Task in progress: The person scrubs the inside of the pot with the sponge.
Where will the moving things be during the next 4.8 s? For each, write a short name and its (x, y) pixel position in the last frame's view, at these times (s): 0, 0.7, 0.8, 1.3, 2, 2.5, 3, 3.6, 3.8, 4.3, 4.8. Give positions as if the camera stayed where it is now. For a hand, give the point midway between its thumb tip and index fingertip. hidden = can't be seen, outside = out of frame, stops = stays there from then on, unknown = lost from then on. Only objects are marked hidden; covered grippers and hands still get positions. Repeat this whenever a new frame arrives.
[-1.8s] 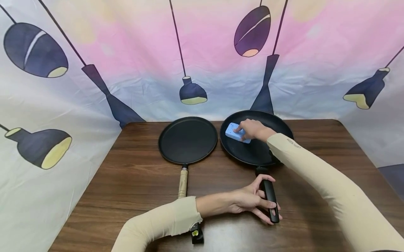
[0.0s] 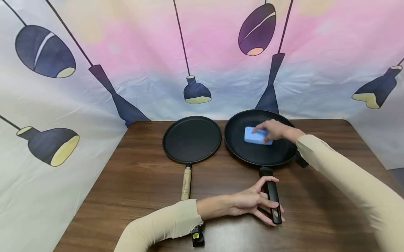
light blue sponge: (258, 136) (258, 133) (260, 127) (267, 145) (244, 138) (264, 126) (264, 149) (240, 132) (250, 121) (282, 122) (294, 135)
right hand: (253, 137) (254, 135) (256, 129) (262, 147) (239, 140) (260, 128) (259, 152) (236, 134) (247, 123) (278, 124) (289, 137)

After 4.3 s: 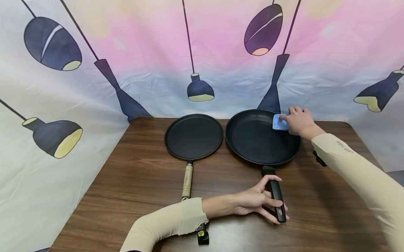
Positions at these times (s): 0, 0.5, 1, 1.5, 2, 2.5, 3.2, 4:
light blue sponge: (283, 122) (296, 136) (286, 156) (242, 152) (233, 119) (255, 117) (283, 129) (303, 127)
right hand: (280, 125) (291, 137) (282, 159) (237, 154) (228, 121) (252, 119) (279, 130) (300, 127)

